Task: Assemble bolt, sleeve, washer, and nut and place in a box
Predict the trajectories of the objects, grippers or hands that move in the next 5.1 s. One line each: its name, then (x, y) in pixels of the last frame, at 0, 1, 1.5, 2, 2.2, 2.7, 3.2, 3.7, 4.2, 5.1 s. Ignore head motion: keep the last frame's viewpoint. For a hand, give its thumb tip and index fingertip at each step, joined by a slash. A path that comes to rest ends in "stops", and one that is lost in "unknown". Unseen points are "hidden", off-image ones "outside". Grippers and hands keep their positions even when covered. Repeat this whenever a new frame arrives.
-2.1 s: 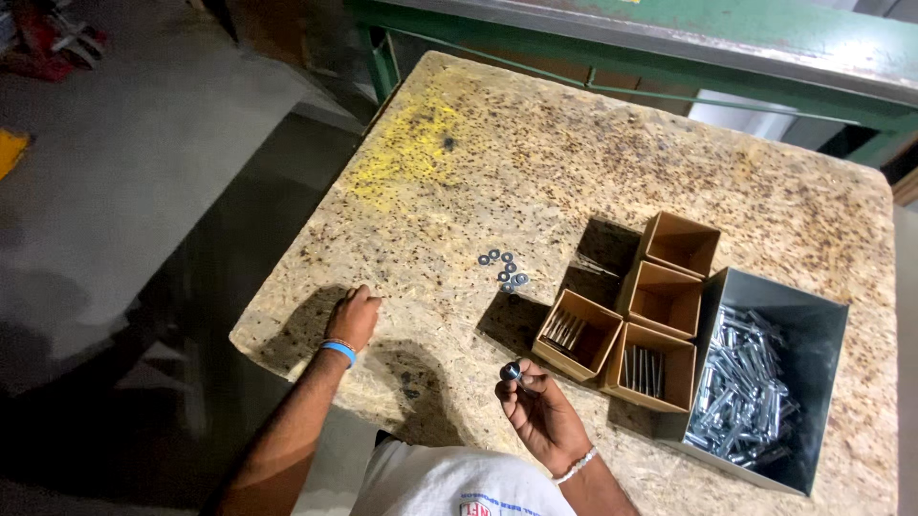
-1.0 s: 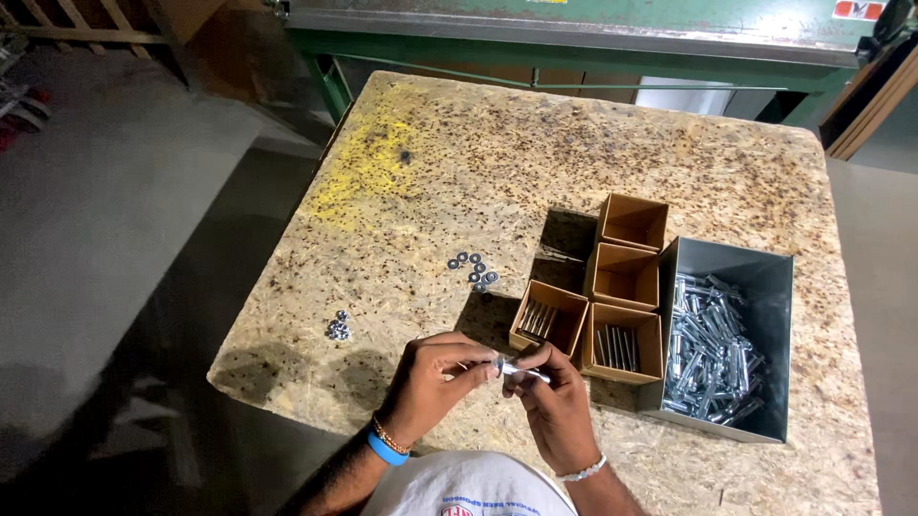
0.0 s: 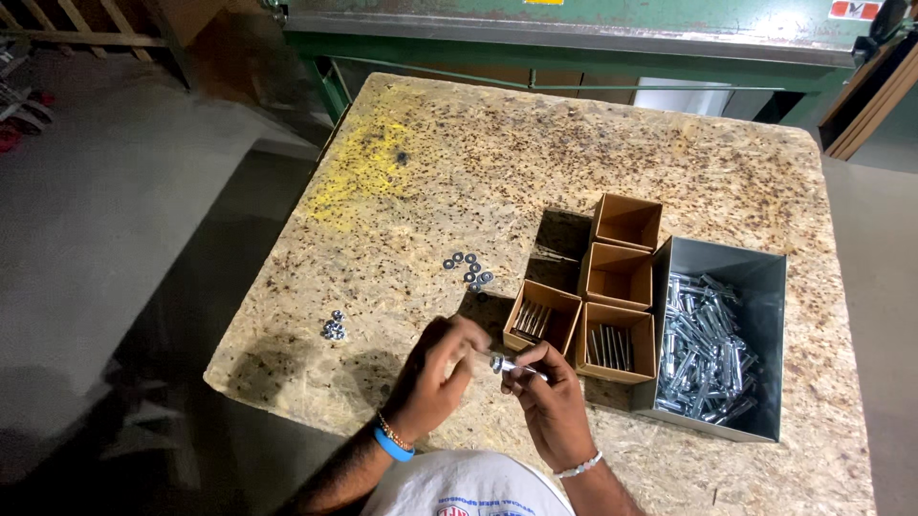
steel bolt: hidden hidden hidden hidden hidden hidden hidden (666, 351) (652, 365) (598, 347)
left hand: (471, 356)/(486, 351) (547, 370)/(545, 364) (517, 351)/(509, 364) (506, 351)/(499, 367) (508, 349)/(499, 364) (538, 329)/(541, 332) (544, 340)/(544, 341) (541, 345)/(543, 348) (547, 340)/(544, 342) (544, 276)/(546, 283)
right hand: (514, 374)/(519, 365) (689, 344)/(682, 352) (601, 346)/(602, 343) (585, 333)/(580, 329) (581, 331)/(573, 328) (571, 344)/(574, 338) (607, 339)/(605, 322) (679, 327)/(660, 320) (661, 341)/(645, 332) (581, 351)/(580, 338)

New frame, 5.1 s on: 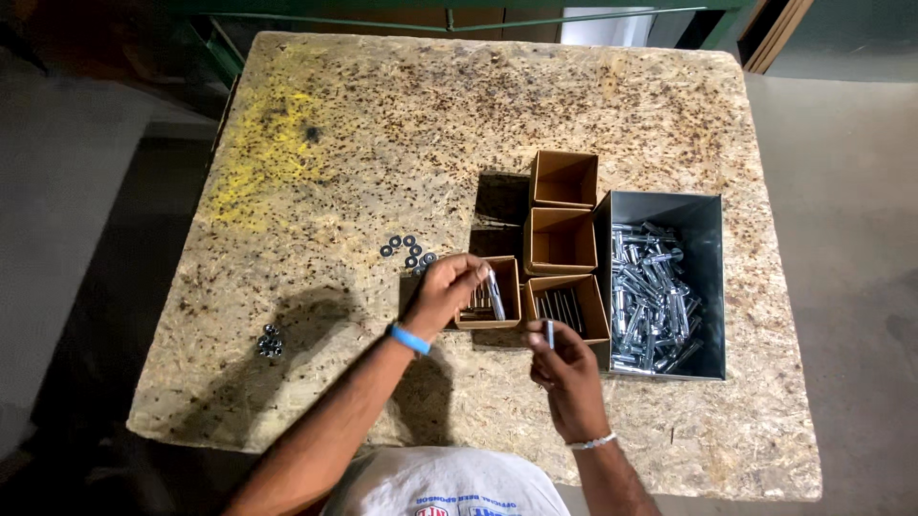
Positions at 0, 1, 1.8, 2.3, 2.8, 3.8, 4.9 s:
steel bolt: (549, 335) (494, 347) (474, 378) (484, 367) (464, 361) (454, 368) (481, 367)
steel sleeve: (495, 294) (457, 347) hidden hidden hidden hidden hidden
steel washer: hidden (410, 265) (410, 265) (420, 297) (437, 348) (444, 369) (456, 367)
left hand: (485, 270)/(489, 274) (468, 355)/(470, 336) (423, 271)/(412, 276) (431, 280)/(428, 264) (434, 352)/(442, 344) (279, 324)/(267, 329) (453, 371)/(454, 358)
right hand: (533, 344)/(531, 328) (497, 349)/(494, 347) (479, 381)/(483, 380) (490, 373)/(492, 376) (455, 350)/(458, 351) (459, 370)/(465, 368) (469, 370)/(474, 366)

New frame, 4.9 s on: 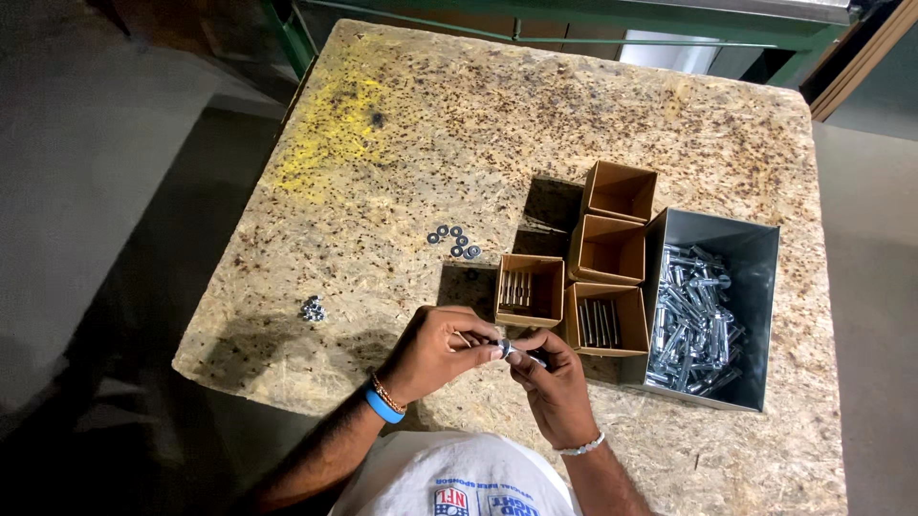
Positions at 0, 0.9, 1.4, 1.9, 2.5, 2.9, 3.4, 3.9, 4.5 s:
steel bolt: (524, 355) (537, 340) (541, 344) (545, 373) (728, 280) hidden hidden hidden hidden
steel washer: (505, 348) (517, 333) hidden hidden hidden hidden hidden hidden hidden
steel bolt: hidden hidden hidden hidden hidden hidden hidden (658, 312) (631, 333)
steel nut: (499, 347) (511, 332) hidden hidden hidden hidden hidden hidden hidden
left hand: (500, 352)/(501, 340) (500, 339)/(529, 317) (517, 326)/(520, 339) (533, 353)/(542, 354) (508, 321)/(499, 339) (495, 334)/(483, 355) (501, 316)/(493, 328) (529, 309)/(527, 315) (532, 301)/(526, 296)
right hand: (511, 356)/(516, 353) (512, 342)/(525, 338) (514, 345)/(529, 327) (547, 360)/(543, 389) (697, 285)/(729, 279) (594, 324)/(585, 323) (600, 313)/(586, 301) (698, 309)/(695, 302) (630, 328)/(631, 318)

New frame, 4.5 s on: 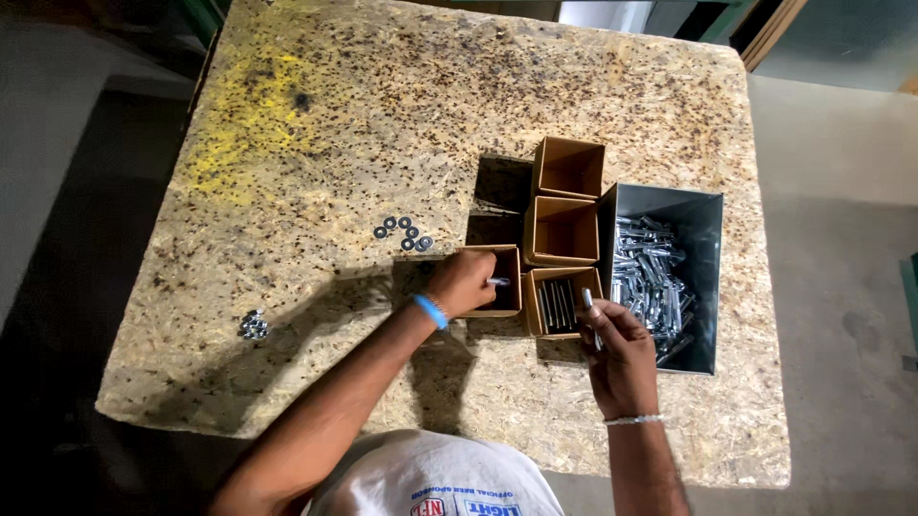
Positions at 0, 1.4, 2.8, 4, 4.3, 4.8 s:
steel bolt: (591, 317) (467, 334) (419, 328) (468, 336) (476, 342) (481, 343)
steel sleeve: (498, 282) (455, 334) hidden hidden hidden hidden
steel washer: hidden hidden (408, 317) (460, 329) (466, 337) (469, 340)
left hand: (490, 288)/(484, 283) (465, 335)/(465, 322) (392, 342)/(394, 321) (453, 339)/(455, 324) (464, 343)/(462, 332) (471, 344)/(463, 340)
right hand: (590, 313)/(590, 302) (475, 328)/(464, 325) (420, 323)/(419, 323) (475, 334)/(472, 336) (480, 341)/(481, 346) (492, 343)/(493, 349)

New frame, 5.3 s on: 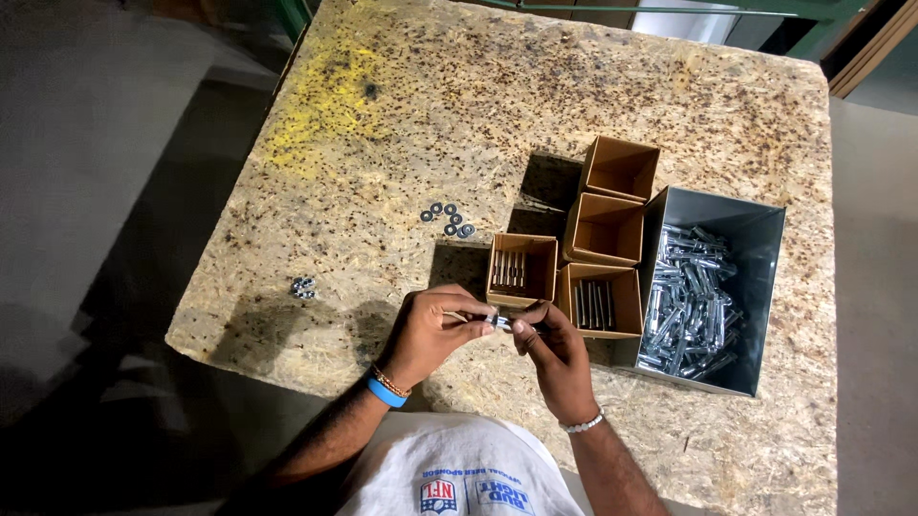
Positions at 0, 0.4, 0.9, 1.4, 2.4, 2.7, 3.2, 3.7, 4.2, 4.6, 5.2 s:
steel bolt: (514, 325) (512, 324) (512, 321) (515, 324) (699, 286) hidden hidden hidden hidden hidden hidden
steel bolt: hidden hidden hidden hidden hidden hidden hidden (589, 311) (640, 302) (636, 338) (627, 318)
left hand: (497, 326)/(495, 309) (495, 331)/(495, 308) (474, 322)/(509, 299) (481, 321)/(495, 307) (495, 311)/(490, 318) (483, 303)/(484, 309) (480, 310)/(477, 320) (492, 298)/(484, 305) (534, 271)/(529, 280) (527, 274)/(527, 274) (524, 290)/(520, 277)
right hand: (517, 324)/(516, 326) (517, 323)/(514, 325) (515, 317)/(513, 321) (501, 324)/(510, 316) (693, 289)/(689, 290) (655, 282)/(656, 278) (590, 302)/(590, 306) (601, 303)/(600, 284) (673, 295)/(695, 273) (648, 315)/(650, 300) (636, 313)/(630, 296)

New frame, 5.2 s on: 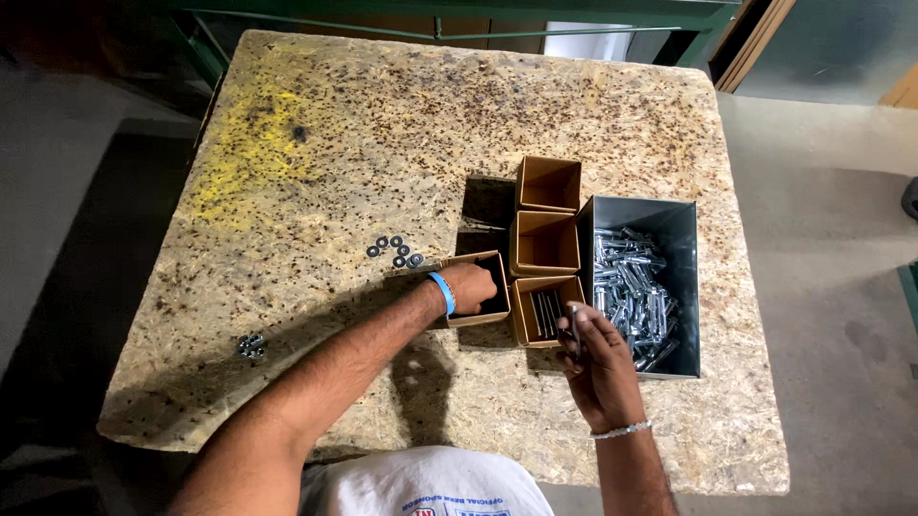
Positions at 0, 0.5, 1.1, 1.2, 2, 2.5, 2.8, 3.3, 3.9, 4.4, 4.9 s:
steel bolt: (572, 327) (539, 315) (474, 329) (468, 333) (450, 348) (474, 335) (456, 331) (447, 342) (461, 352) (456, 370) (453, 372)
steel sleeve: hidden (482, 286) (420, 338) (418, 340) hidden hidden hidden hidden hidden hidden hidden
steel washer: (373, 251) (373, 251) (373, 251) (373, 251) (371, 254) (396, 263) (444, 321) (437, 332) (454, 349) (437, 369) (427, 371)
left hand: (477, 310)/(472, 298) (493, 274)/(490, 270) (435, 338)/(437, 331) (434, 338)/(436, 330) (379, 256)/(365, 258) (401, 259)/(403, 256) (440, 325)/(449, 309) (322, 338)/(323, 329) (262, 346)/(255, 346) (430, 373)/(432, 361) (428, 373)/(425, 363)
right hand: (580, 321)/(572, 305) (546, 323)/(542, 309) (458, 329)/(464, 323) (451, 336)/(457, 330) (458, 350)/(465, 359) (482, 342)/(483, 344) (465, 337)/(465, 341) (451, 338)/(456, 346) (472, 354)/(474, 359) (456, 373)/(458, 379) (446, 377)/(453, 383)

